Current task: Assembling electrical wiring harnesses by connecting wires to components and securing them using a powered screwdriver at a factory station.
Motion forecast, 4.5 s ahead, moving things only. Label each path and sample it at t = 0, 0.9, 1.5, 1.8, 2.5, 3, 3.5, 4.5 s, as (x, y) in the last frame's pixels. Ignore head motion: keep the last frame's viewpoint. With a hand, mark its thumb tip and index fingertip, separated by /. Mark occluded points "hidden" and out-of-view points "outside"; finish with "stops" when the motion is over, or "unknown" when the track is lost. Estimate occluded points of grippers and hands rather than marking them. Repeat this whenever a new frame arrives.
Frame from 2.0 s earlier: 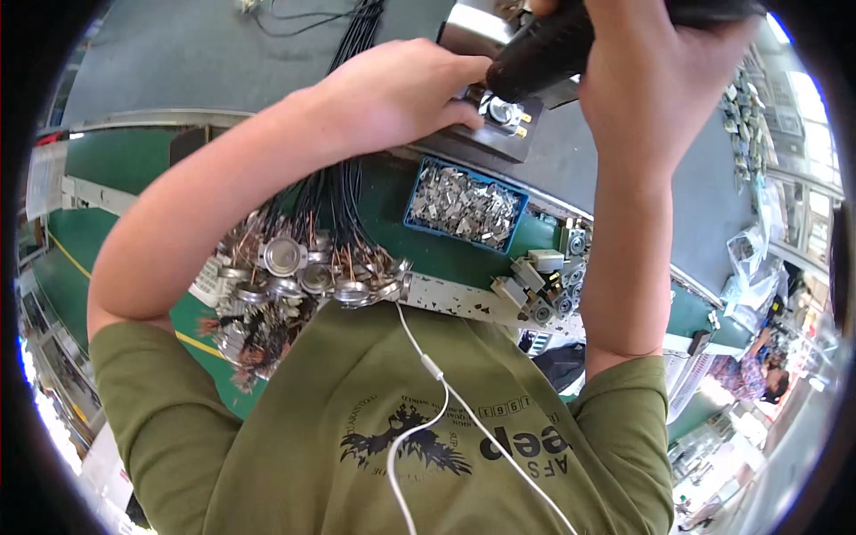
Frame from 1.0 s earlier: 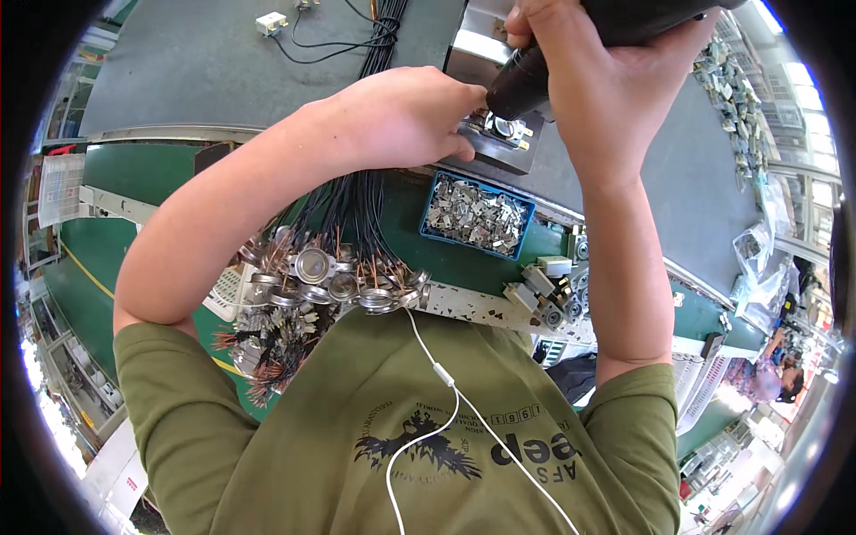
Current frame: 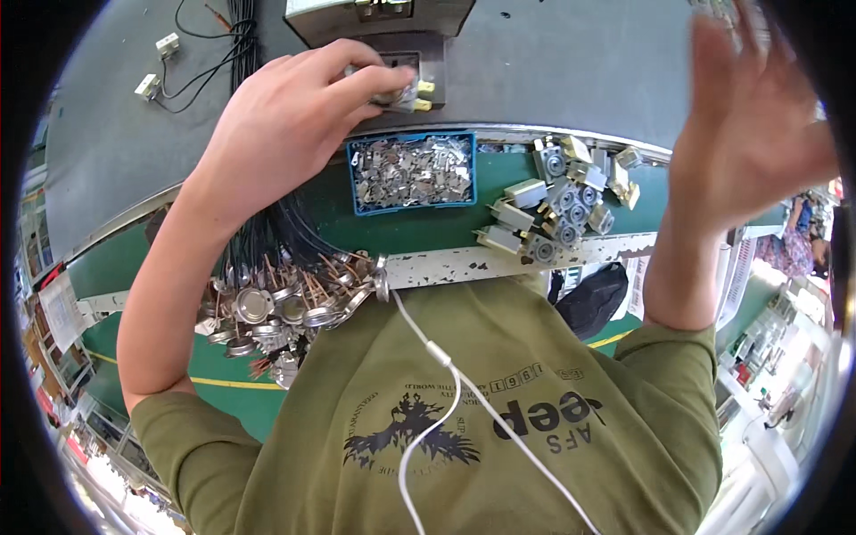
gray thermostat body with brass terminals: hidden (545, 78) (439, 84) (387, 74) (369, 82) stops
round metal capsule on black wire: hidden hidden (187, 284) (463, 230) (507, 178) (459, 95) (482, 58) (414, 99)
left hand: (362, 102)/(401, 73) (239, 230)/(245, 222) (194, 224)/(225, 206) (342, 189)/(342, 176) (388, 154)/(395, 133) (343, 126)/(346, 105) (358, 122)/(357, 106) (365, 123)/(320, 112)
right hand: (674, 72)/(709, 34) (569, 111)/(580, 87) (466, 112)/(454, 60) (419, 96)/(401, 65) (483, 172)/(465, 126) (464, 96)/(441, 58) (488, 71)/(485, 24) (432, 116)/(403, 69)

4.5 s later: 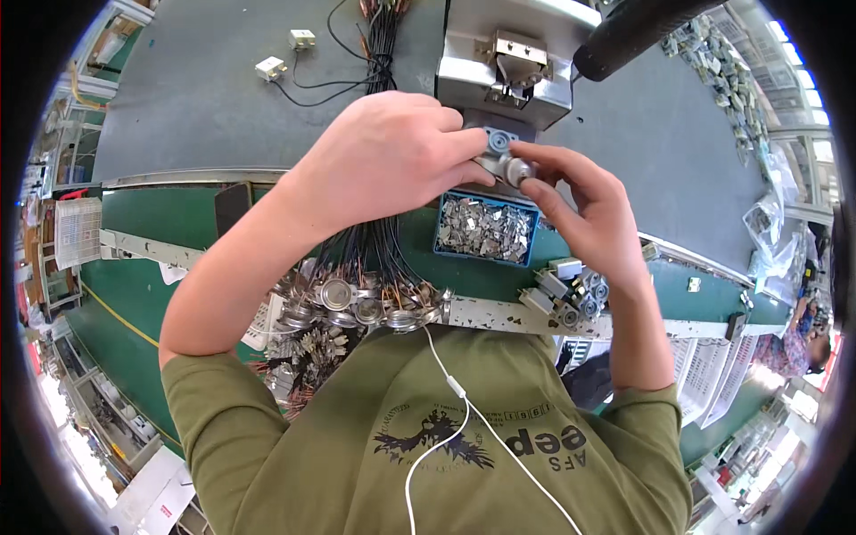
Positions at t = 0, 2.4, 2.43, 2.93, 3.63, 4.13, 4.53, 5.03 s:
black electric screwdriver: (649, 20) (658, 31) (657, 29) (637, 28) (641, 92) (634, 100) (651, 132) (661, 56)
round metal capsule on black wire: (518, 171) (506, 147) stops
left hand: (478, 177)/(447, 156) (486, 160)/(487, 138) (485, 161)/(488, 138) (484, 159)/(490, 140) (485, 155)/(492, 133) (486, 155)/(493, 135) (488, 175)/(497, 161) (481, 241)/(484, 235)
right hand: (525, 188)/(515, 146) outside outside outside (605, 15)/(606, 19) (588, 26)/(598, 20) (634, 41)/(641, 25) (692, 3)/outside

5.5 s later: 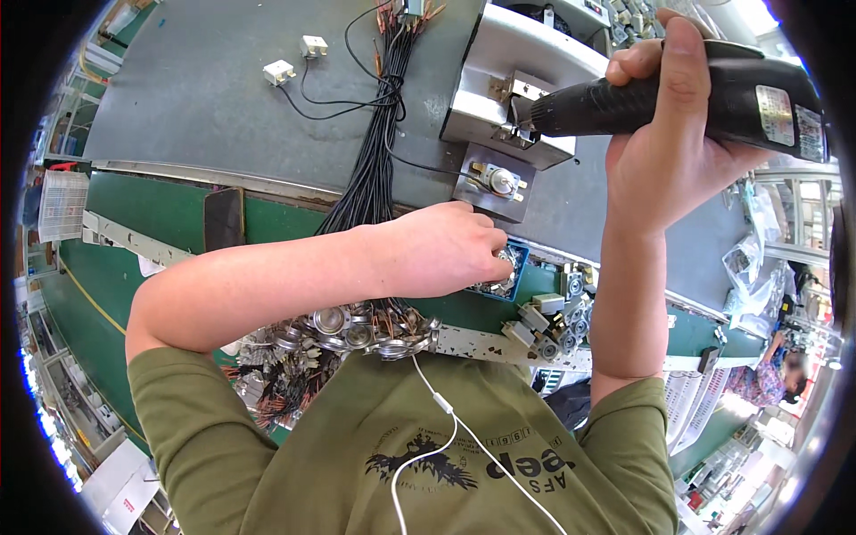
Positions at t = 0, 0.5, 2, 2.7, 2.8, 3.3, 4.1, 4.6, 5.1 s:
black electric screwdriver: (671, 99) (641, 51) (535, 149) (514, 163) (563, 160) (596, 138) (655, 99) stops
gray thermostat body with brass terminals: (502, 182) (502, 182) (503, 176) (502, 173) (502, 177) (490, 171) (290, 63) stops
gray thermostat body with brass terminals: hidden hidden hidden hidden hidden hidden (638, 252) (542, 199) (495, 177)
round metal capsule on black wire: (502, 179) (502, 179) (501, 173) (500, 170) (500, 175) (483, 170) hidden hidden hidden
round metal capsule on black wire: hidden hidden hidden hidden hidden hidden (266, 293) (273, 295) (495, 325)
left hand: (474, 273)/(478, 267) (473, 225)/(473, 222) (475, 181)/(468, 152) (473, 188)/(472, 160) (481, 188)/(488, 163) (447, 159)/(460, 137) (325, 200)/(315, 192) (337, 201)/(364, 193) (426, 238)/(454, 235)
right hand: (673, 14)/(686, 3) outside (557, 38)/(615, 23) (566, 68)/(594, 34) (658, 104)/(682, 77) (628, 253)/(644, 226) (650, 271)/(650, 221) (535, 221)/(559, 177) (508, 201)/(505, 182)

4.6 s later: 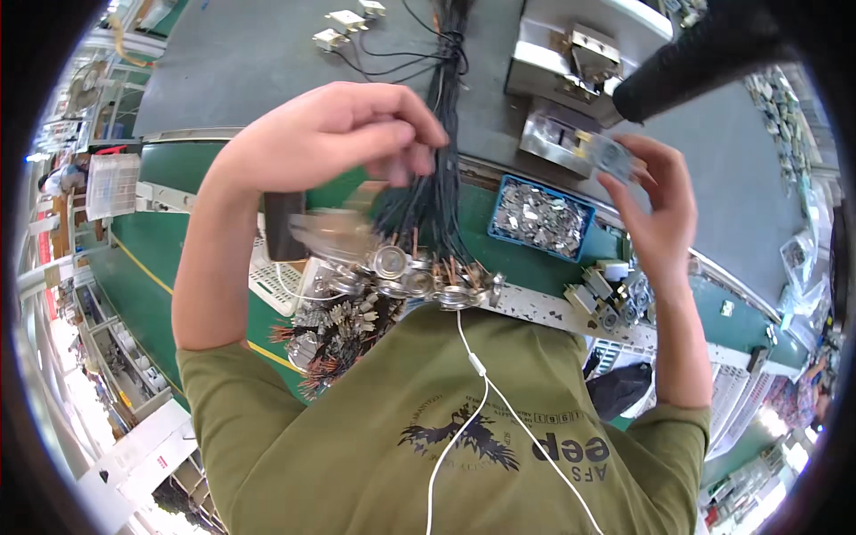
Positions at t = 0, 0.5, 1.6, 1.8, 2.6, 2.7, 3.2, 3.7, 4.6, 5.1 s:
gray thermostat body with brass terminals: (610, 156) (562, 132) (569, 134) stops
round metal capsule on black wire: (332, 235) (561, 274) (639, 194) (642, 195) (630, 147) (631, 145) (596, 164) (569, 176) (569, 136) (568, 134)
left hand: (403, 142)/(430, 137) (493, 187)/(522, 186) (552, 170)/(555, 163) (549, 167)/(551, 156) (556, 165)/(551, 162) (557, 170)/(558, 166) (543, 164)/(535, 148) (538, 184)/(522, 162) (547, 148)/(560, 126) (549, 143)/(562, 125)
right hand: (602, 180)/(626, 137) (575, 159)/(573, 138) (611, 210)/(605, 173) (616, 204)/(620, 167) (630, 161)/(616, 131) (659, 160)/(638, 119) (595, 187)/(593, 142) (573, 189)/(567, 156) unknown

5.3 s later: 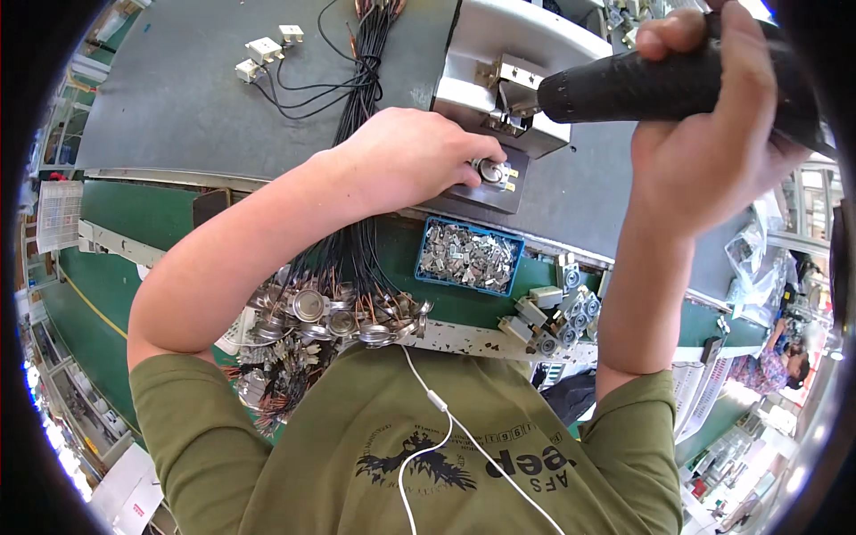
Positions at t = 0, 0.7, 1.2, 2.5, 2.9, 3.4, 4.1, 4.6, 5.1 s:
black electric screwdriver: (675, 83) (652, 54) (658, 125) (618, 128) (648, 146) (672, 102) (670, 69) (649, 44) (655, 106)
left hand: (470, 180)/(485, 160) (473, 182)/(489, 159) (472, 178)/(489, 156) (473, 180)/(490, 158) (469, 231)/(476, 228) (463, 252)/(468, 244) (474, 258)/(481, 245) (470, 199)/(469, 191) (466, 182)/(459, 172)

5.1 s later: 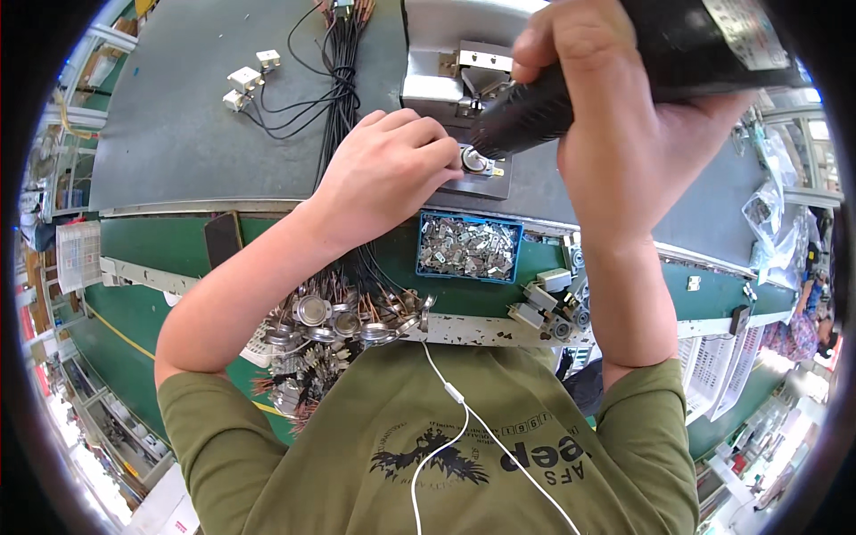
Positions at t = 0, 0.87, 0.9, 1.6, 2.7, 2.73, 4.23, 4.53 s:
black electric screwdriver: (629, 67) (541, 74) (525, 67) (619, 115) (599, 14) stops
gray thermostat body with brass terminals: hidden hidden hidden hidden (612, 230) (602, 221) (470, 159) (454, 167)
round metal capsule on black wire: hidden hidden hidden hidden hidden hidden (237, 304) (286, 274)
left hand: (457, 176)/(448, 167) (456, 167)/(446, 142) (457, 168)/(447, 142) (463, 174)/(485, 141) (324, 250)/(304, 244) (329, 256)/(303, 249) (272, 247)/(294, 226) (289, 247)/(317, 235)
right hand: outside (446, 15)/outside (442, 21)/outside (644, 80)/(679, 47) (611, 238)/(608, 209) (607, 234)/(603, 203) (484, 174)/(475, 147) (364, 284)/(328, 257)

